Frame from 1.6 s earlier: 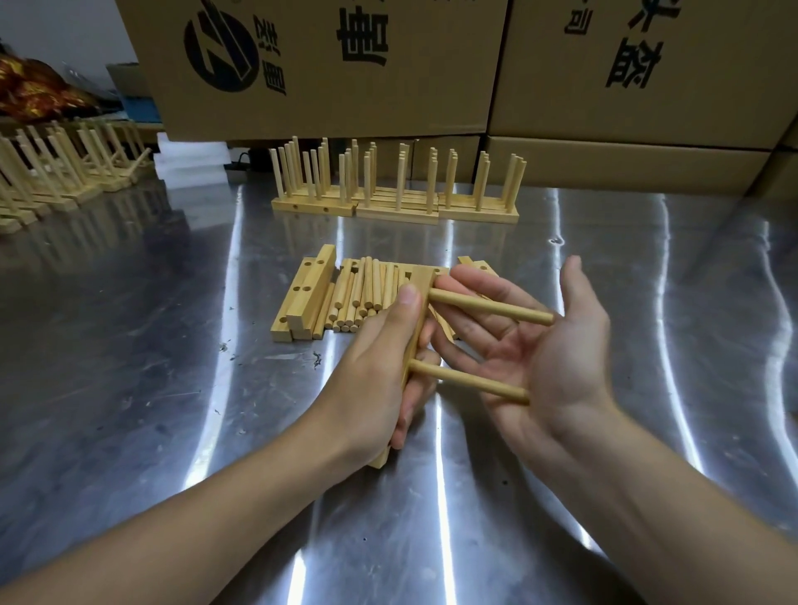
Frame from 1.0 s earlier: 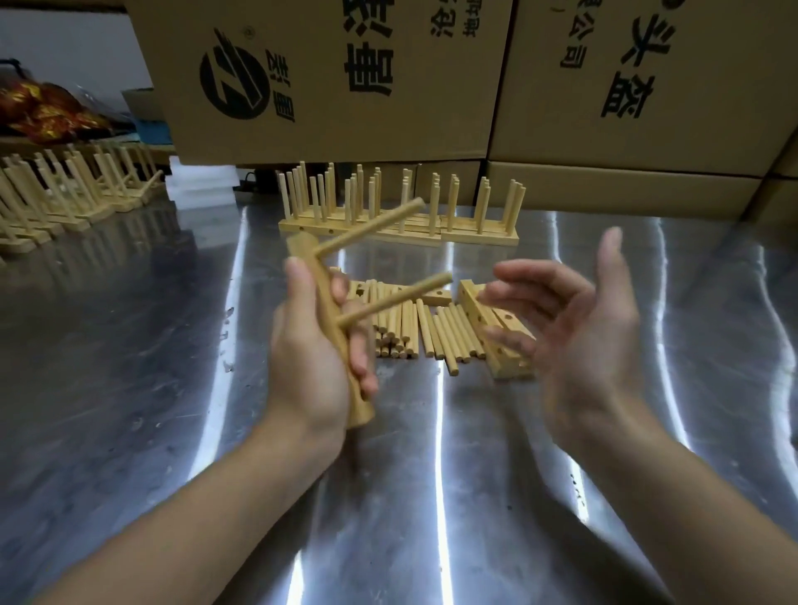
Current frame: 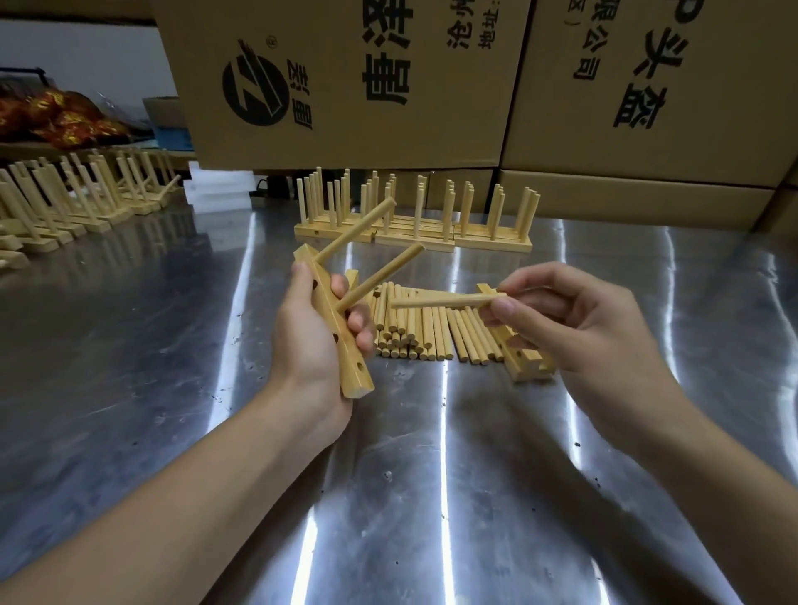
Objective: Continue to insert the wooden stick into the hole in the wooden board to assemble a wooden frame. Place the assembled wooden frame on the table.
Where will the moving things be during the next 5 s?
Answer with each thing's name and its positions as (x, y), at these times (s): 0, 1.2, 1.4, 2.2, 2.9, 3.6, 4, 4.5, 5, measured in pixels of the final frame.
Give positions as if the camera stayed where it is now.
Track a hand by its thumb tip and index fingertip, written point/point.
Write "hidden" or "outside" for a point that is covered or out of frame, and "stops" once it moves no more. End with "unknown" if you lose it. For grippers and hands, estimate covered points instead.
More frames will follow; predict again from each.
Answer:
wooden board with two pegs fitted: (335, 318) (340, 319) (354, 325) (370, 334) (383, 322) (509, 226) (504, 250) (496, 248) (496, 248)
wooden stick: (449, 301) (408, 362) (421, 383) (428, 403) (435, 378) (571, 192) (545, 224) (534, 224) (534, 224)
left hand: (303, 256)/(346, 295) (323, 254)/(355, 299) (341, 257)/(372, 306) (372, 263)/(396, 319) (356, 251)/(397, 297) (452, 329)/(463, 339) (449, 339)/(459, 346) (443, 321)/(457, 337) (433, 316)/(450, 334)
right hand: (503, 305)/(501, 296) (457, 358)/(462, 349) (437, 384)/(439, 386) (402, 398)/(407, 432) (430, 363)/(439, 375) (568, 192)/(557, 214) (547, 225)/(541, 243) (543, 240)/(553, 233) (539, 326)/(539, 336)

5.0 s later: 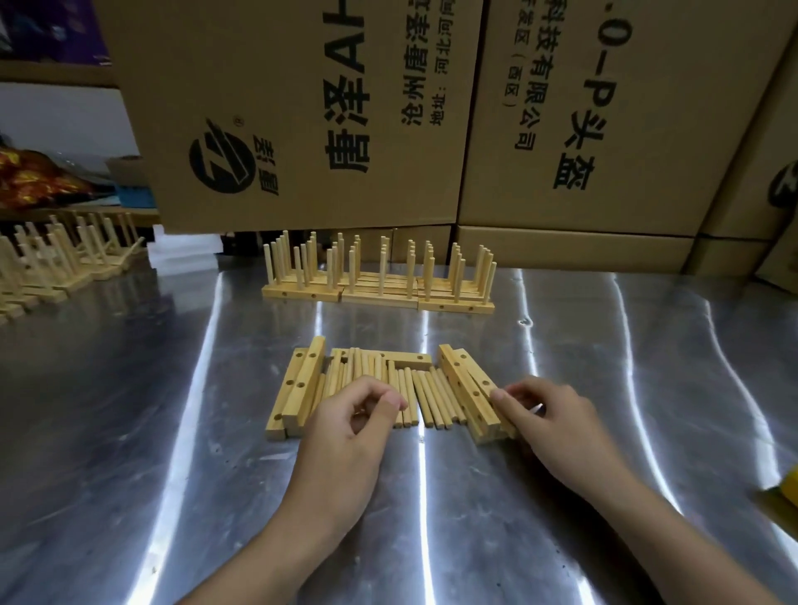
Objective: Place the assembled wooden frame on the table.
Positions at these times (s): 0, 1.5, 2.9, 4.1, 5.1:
wooden board with holes: (304, 380) (408, 366) (399, 474) (399, 474) (398, 466)
wooden stick: hidden hidden hidden (398, 388) (490, 398)
left hand: (394, 391)/(409, 409) (365, 384)/(360, 367) (353, 413)/(351, 362) (351, 348)/(374, 344) (353, 480)/(348, 458)
right hand: (494, 388)/(495, 396) (478, 384)/(468, 346) (526, 388)/(533, 421) (434, 441)/(428, 411) (467, 408)/(472, 396)

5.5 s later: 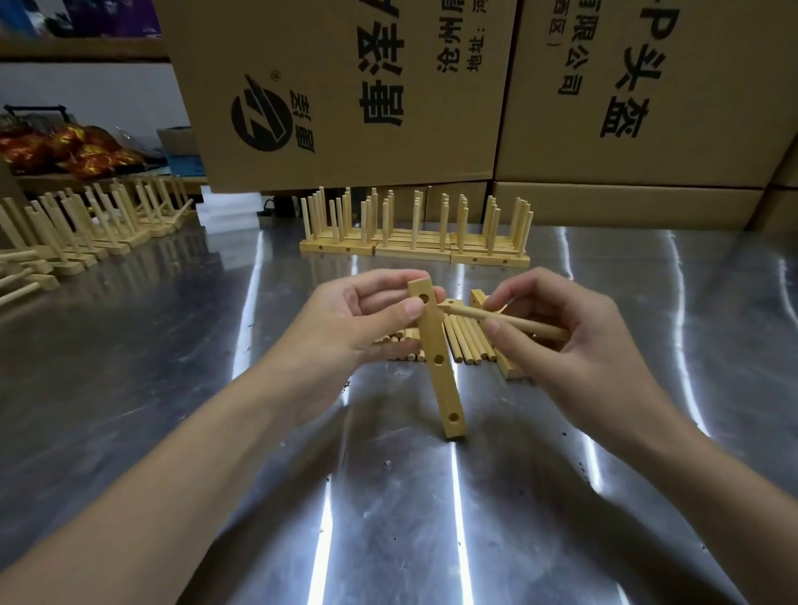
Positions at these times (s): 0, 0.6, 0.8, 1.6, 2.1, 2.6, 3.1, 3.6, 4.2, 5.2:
wooden board with holes: (438, 358) (430, 368) (429, 366) (436, 328) (433, 322) (440, 325) (442, 328) (439, 331) (421, 311) (321, 308)
wooden stick: (503, 321) (513, 317) (512, 321) (488, 303) (488, 307) (499, 333) (484, 327) (477, 328) (490, 317) (330, 227)
left hand: (416, 310)/(425, 283) (432, 308)/(450, 280) (435, 308)/(452, 282) (450, 306)/(468, 259) (447, 301)/(466, 257) (448, 314)/(470, 271) (446, 318)/(472, 280) (440, 319)/(466, 284) (422, 291)/(445, 249) (308, 266)/(329, 248)
right hand: (488, 326)/(488, 316) (484, 319)/(490, 318) (487, 312)/(482, 327) (497, 294)/(494, 347) (492, 298)/(493, 349) (489, 316)/(505, 360) (480, 311)/(503, 356) (477, 318)/(461, 352) (512, 273)/(473, 319) (443, 326)/(447, 331)

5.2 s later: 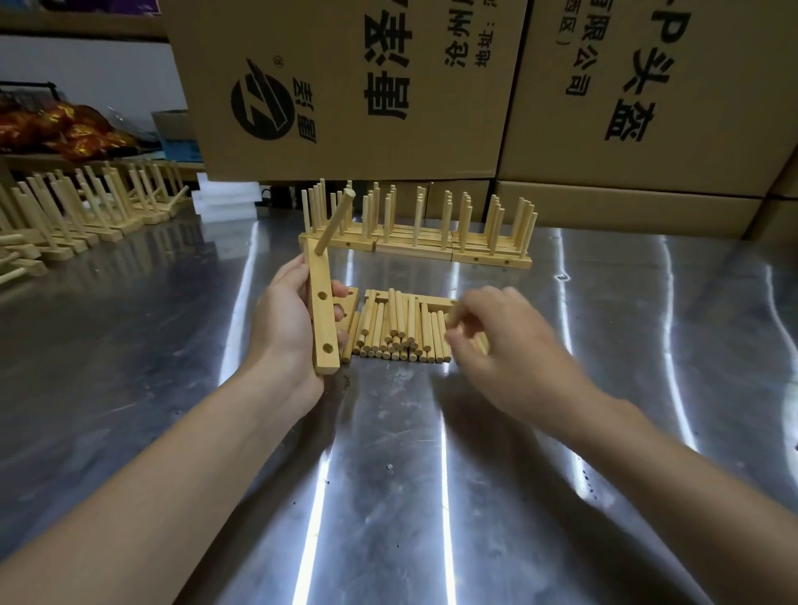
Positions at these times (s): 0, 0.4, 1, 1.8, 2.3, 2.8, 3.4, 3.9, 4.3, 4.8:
wooden board with holes: (322, 306) (331, 308) (361, 325) (377, 330) (408, 336) (420, 336) (428, 323) (296, 309) (290, 312) (302, 311)
wooden stick: (334, 222) (351, 227) (367, 235) (384, 233) (478, 270) (504, 296) (506, 309) (275, 226) (270, 233) (291, 231)
wooden stick: hidden hidden (425, 342) (430, 395) (456, 346) (449, 351) (445, 348) (300, 264) (298, 270) (316, 272)
left hand: (310, 262)/(332, 244) (313, 264)/(334, 246) (366, 280)/(392, 288) (379, 288)/(413, 280) (411, 281)/(443, 278) (429, 282)/(458, 258) (436, 287)/(455, 251) (275, 270)/(307, 288) (261, 274)/(305, 295) (280, 267)/(316, 288)
right hand: (446, 328)/(450, 334) (387, 337)/(386, 313) (469, 329)/(455, 307) (434, 405)/(421, 402) (442, 344)/(436, 344) (447, 352)/(440, 362) (444, 340)/(424, 354) (467, 357)/(462, 363) (381, 343)/(379, 297) (385, 308)/(379, 303)

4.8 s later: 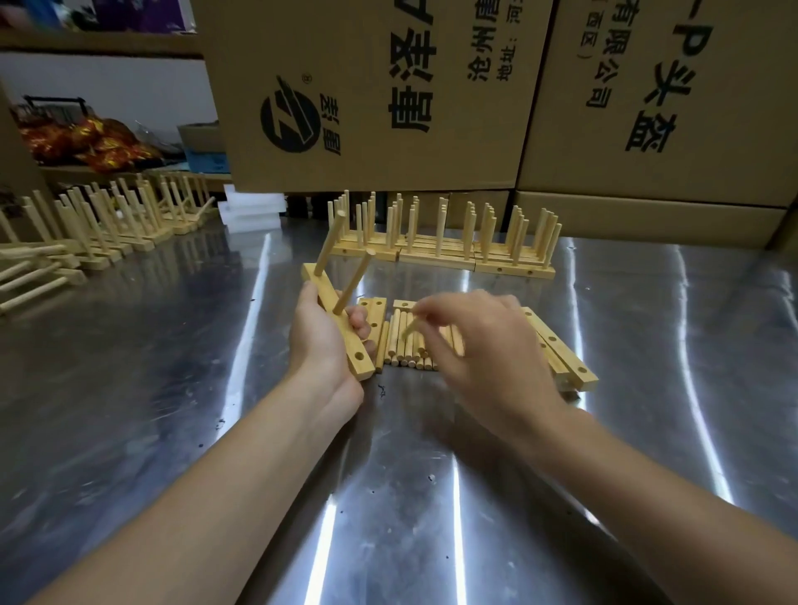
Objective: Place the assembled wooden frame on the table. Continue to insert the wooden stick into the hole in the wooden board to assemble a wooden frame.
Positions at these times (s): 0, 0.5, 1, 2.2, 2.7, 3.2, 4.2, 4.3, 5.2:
wooden board with holes: (339, 321) (383, 327) (391, 330) (434, 341) (436, 337) (413, 334) (464, 351) (465, 333) (344, 262)
wooden stick: (329, 243) (358, 227) (370, 235) (498, 282) (506, 287) (470, 280) (437, 297) (430, 275) (310, 229)
wooden stick: (353, 283) (373, 277) (381, 287) (492, 344) (497, 353) (469, 343) (490, 316) (483, 294) (337, 236)
wooden stick: (418, 323) (453, 342) (463, 345) (458, 409) (460, 407) (478, 404) (544, 329) (533, 308) (366, 241)
left hand: (318, 278)/(353, 298) (380, 281)/(399, 296) (390, 286)/(413, 305) (429, 282)/(464, 330) (432, 289)/(466, 329) (401, 294)/(440, 326) (432, 350)/(431, 324) (421, 330)/(424, 308) (316, 258)/(318, 252)
right hand: (423, 318)/(416, 314) (498, 344)/(486, 331) (494, 350)/(493, 330) (447, 409)/(464, 431) (442, 401)/(457, 421) (454, 389)/(473, 417) (525, 324)/(538, 342) (547, 318)/(544, 321) (591, 322)/(590, 345)

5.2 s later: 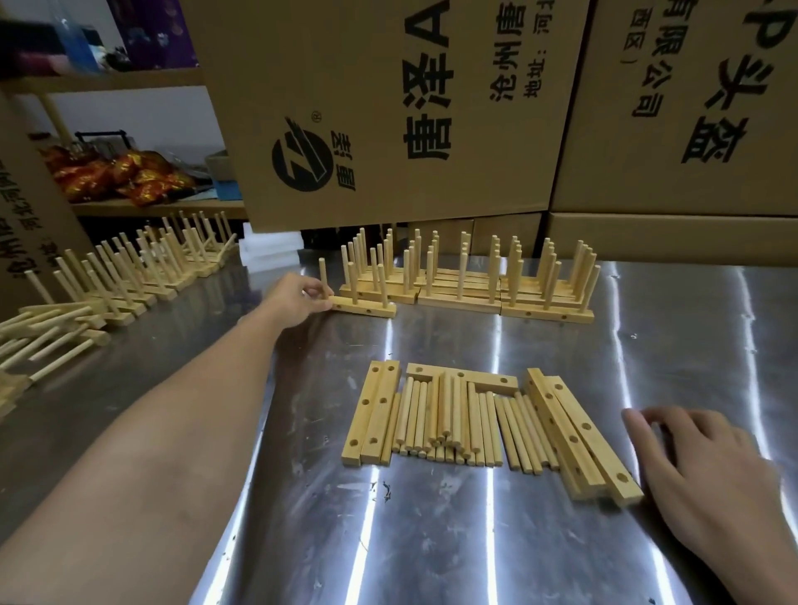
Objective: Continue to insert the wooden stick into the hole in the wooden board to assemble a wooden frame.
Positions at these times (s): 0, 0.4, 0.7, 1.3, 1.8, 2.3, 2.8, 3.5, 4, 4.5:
wooden board with holes: (362, 307) (371, 301) stops
wooden stick: (324, 278) (338, 273) stops
wooden stick: (353, 282) (365, 276) stops
wooden stick: (383, 286) (393, 278) stops
wooden board with holes: (363, 410) (363, 410) (363, 410) (363, 410) (364, 405) (314, 371) (502, 521) (492, 526) stops
wooden stick: hidden hidden hidden hidden hidden hidden hidden (405, 423) (410, 398) (474, 450)
left hand: (332, 306)/(333, 300) (343, 298)/(335, 282) (348, 296)/(333, 273) (353, 395)/(367, 391) (358, 401)/(366, 399) (307, 376)/(305, 357) (467, 508)/(484, 475) (411, 449)/(407, 413) (362, 372)/(385, 371) (433, 415)/(461, 406)
right hand: (635, 411)/(635, 425) (622, 419)/(632, 430) (626, 416)/(637, 431) (623, 421)/(637, 425) (619, 431)/(635, 425) (619, 432)/(634, 426) (621, 432)/(636, 425) (621, 434)/(636, 423) (642, 419)/(647, 404) (496, 498)/(491, 499)

